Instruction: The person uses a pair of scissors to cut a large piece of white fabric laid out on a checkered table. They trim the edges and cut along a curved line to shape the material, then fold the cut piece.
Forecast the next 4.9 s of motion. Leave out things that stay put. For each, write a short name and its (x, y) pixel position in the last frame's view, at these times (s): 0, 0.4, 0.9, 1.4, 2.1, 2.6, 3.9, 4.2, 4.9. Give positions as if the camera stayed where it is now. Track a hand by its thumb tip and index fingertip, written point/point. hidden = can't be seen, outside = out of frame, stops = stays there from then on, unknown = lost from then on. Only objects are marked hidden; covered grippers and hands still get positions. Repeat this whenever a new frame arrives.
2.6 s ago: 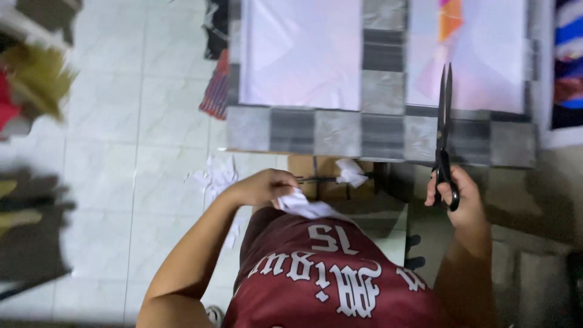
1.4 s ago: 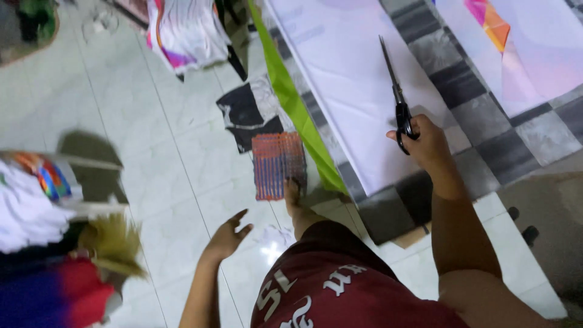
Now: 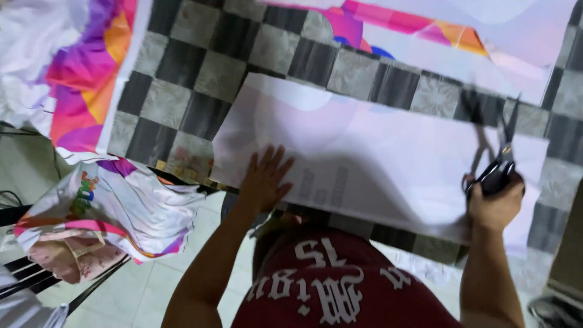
black tailor's scissors: (505, 153) (486, 156) (366, 185) (422, 160) (517, 156) (392, 144) (359, 148) (377, 141) (403, 84)
folded white printed fabric panel: (378, 159) (378, 159) (383, 162) (369, 154) (368, 155) (382, 156) (363, 150) stops
left hand: (292, 183)/(293, 157) (258, 121)/(260, 101) (255, 75)/(260, 61) (260, 162)/(268, 147) (242, 191)/(247, 175) (234, 158)/(235, 146) (243, 93)/(233, 88) (268, 106)/(264, 91) (326, 88)/(329, 79)
right hand: (475, 183)/(512, 175) (449, 185)/(489, 178) (340, 214)/(366, 206) (394, 190)/(422, 188) (499, 193)/(523, 186) (391, 185)/(403, 169) (352, 185)/(363, 176) (383, 179)/(389, 169) (444, 98)/(433, 83)

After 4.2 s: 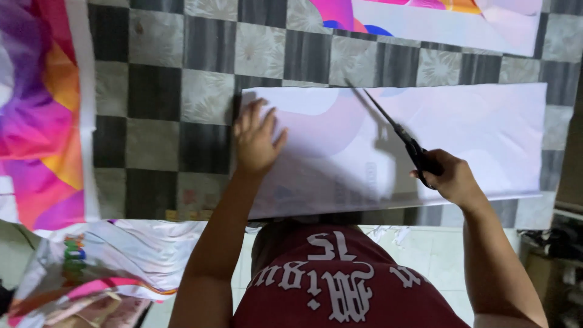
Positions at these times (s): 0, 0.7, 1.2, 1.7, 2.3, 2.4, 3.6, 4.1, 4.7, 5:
black tailor's scissors: (403, 136) (417, 70) (401, 44) (389, 38) (372, 42) (370, 43) (363, 50) stops
folded white printed fabric panel: (396, 148) (388, 143) (385, 138) (383, 137) (381, 138) stops
left hand: (285, 129)/(275, 113) (335, 90)/(336, 79) (332, 90)/(333, 83) (330, 90)/(332, 91) (334, 83)/(337, 76) stops
right hand: (419, 175)/(421, 163) (466, 80)/(447, 63) (453, 42)/(428, 26) (447, 28)/(412, 16) (415, 20)/(388, 22) (415, 20)/(385, 20) (405, 18)/(383, 28) (405, 21)/(383, 29) (400, 24)/(382, 30) (401, 24)/(375, 33)

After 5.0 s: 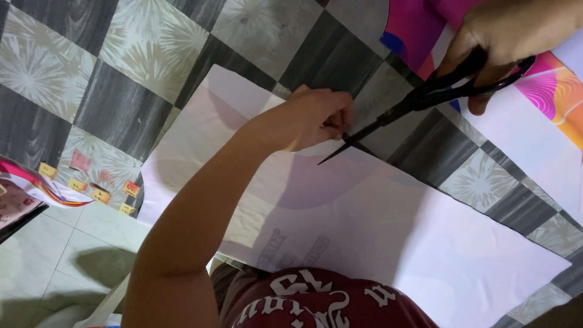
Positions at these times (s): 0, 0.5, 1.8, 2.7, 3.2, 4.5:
black tailor's scissors: (401, 109) (399, 105) (402, 115) (395, 119) (391, 119) (392, 133)
left hand: (339, 135)/(344, 128) (338, 135)/(344, 130) (339, 145)/(333, 146) stops
right hand: (478, 113)/(438, 95) (474, 109)/(440, 93) (478, 142)/(436, 89) (472, 136)/(457, 112) (459, 134)/(445, 114) (457, 164)/(440, 135)

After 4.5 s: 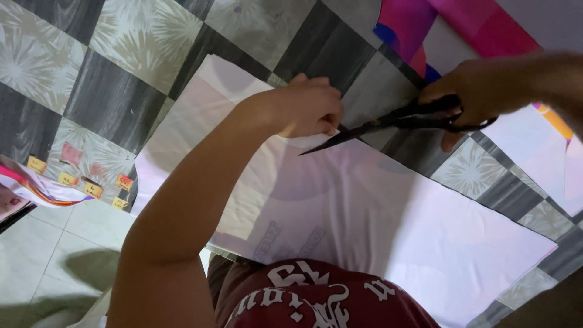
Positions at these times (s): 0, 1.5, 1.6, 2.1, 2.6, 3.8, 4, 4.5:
black tailor's scissors: (383, 122) (373, 141) (374, 141) (368, 148) (361, 162) (349, 168) (347, 168) (341, 177)
folded white printed fabric panel: (339, 211) (332, 210) (332, 210) (332, 209) (329, 209) (328, 210) stops
left hand: (331, 129)/(322, 136) (334, 134)/(328, 135) (335, 133)/(329, 135) (334, 132)/(331, 134) (332, 135)/(329, 135) (333, 134)/(332, 134) stops
right hand: (446, 151)/(430, 123) (418, 169)/(413, 151) (417, 168)/(409, 151) (415, 181)/(412, 165) (398, 205)/(403, 183) (379, 211)/(386, 190) (376, 214)/(385, 198) (362, 224)/(378, 212)

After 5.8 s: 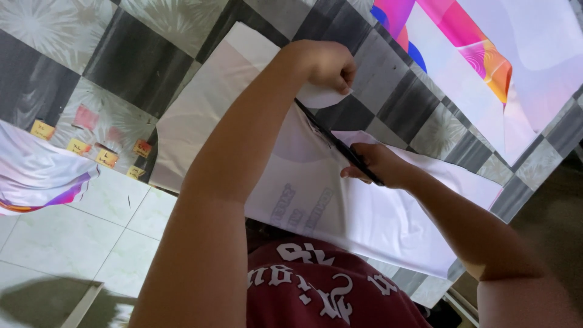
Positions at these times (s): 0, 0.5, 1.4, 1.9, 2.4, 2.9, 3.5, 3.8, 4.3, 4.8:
black tailor's scissors: (335, 141) (324, 135) (314, 124) (312, 124) (301, 113) (299, 108) (290, 97) (291, 100) (281, 95) (283, 95)
left hand: (347, 91)/(345, 91) (293, 57)/(296, 33) (254, 134)/(233, 84) (252, 134)/(232, 84) (250, 132)/(230, 83) stops
right hand: (340, 173)/(358, 171) (338, 176)/(355, 173) (323, 166)/(341, 162) (320, 169)/(338, 163) (308, 157)/(325, 149) (305, 153)/(325, 144) (299, 149)/(317, 130) (291, 153)/(317, 133) (290, 143)/(306, 127) (303, 138)/(309, 125)

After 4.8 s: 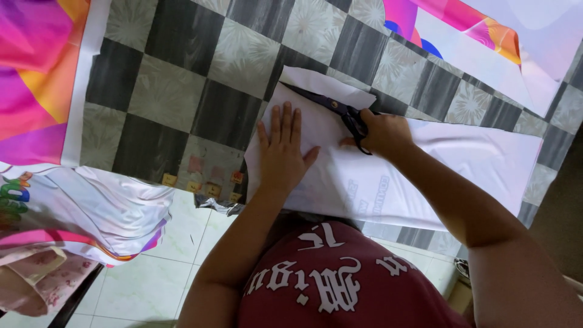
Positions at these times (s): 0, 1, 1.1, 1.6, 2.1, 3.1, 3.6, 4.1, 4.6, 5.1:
black tailor's scissors: (338, 108) (329, 96) (329, 96) (452, 175) (521, 244) (523, 303) (394, 227) (256, 169) (227, 140) (227, 140)
folded white printed fabric panel: (384, 166) (384, 166) (384, 166) (384, 166) (384, 166) (384, 166) (409, 172) (399, 163) (394, 148) (382, 139)
curved white fabric offcut: (330, 86) (330, 86) (330, 86) (330, 86) (329, 61) hidden hidden hidden hidden hidden
left hand: (319, 144)/(298, 109) (319, 145)/(297, 109) (319, 144)/(298, 109) (325, 129)/(323, 94) (313, 51)/(313, 47) (463, 266)/(491, 254) (327, 135)/(333, 106) (270, 73)/(281, 45) (229, 131)/(241, 116) (233, 123)/(237, 121)
right hand: (362, 137)/(364, 125) (360, 128)/(358, 111) (357, 130)/(358, 113) (435, 200)/(447, 196) (492, 256)/(501, 265) (494, 311)/(503, 318) (392, 268)/(408, 251) (268, 215)/(283, 195) (290, 193)/(302, 170) (440, 231)/(446, 220)

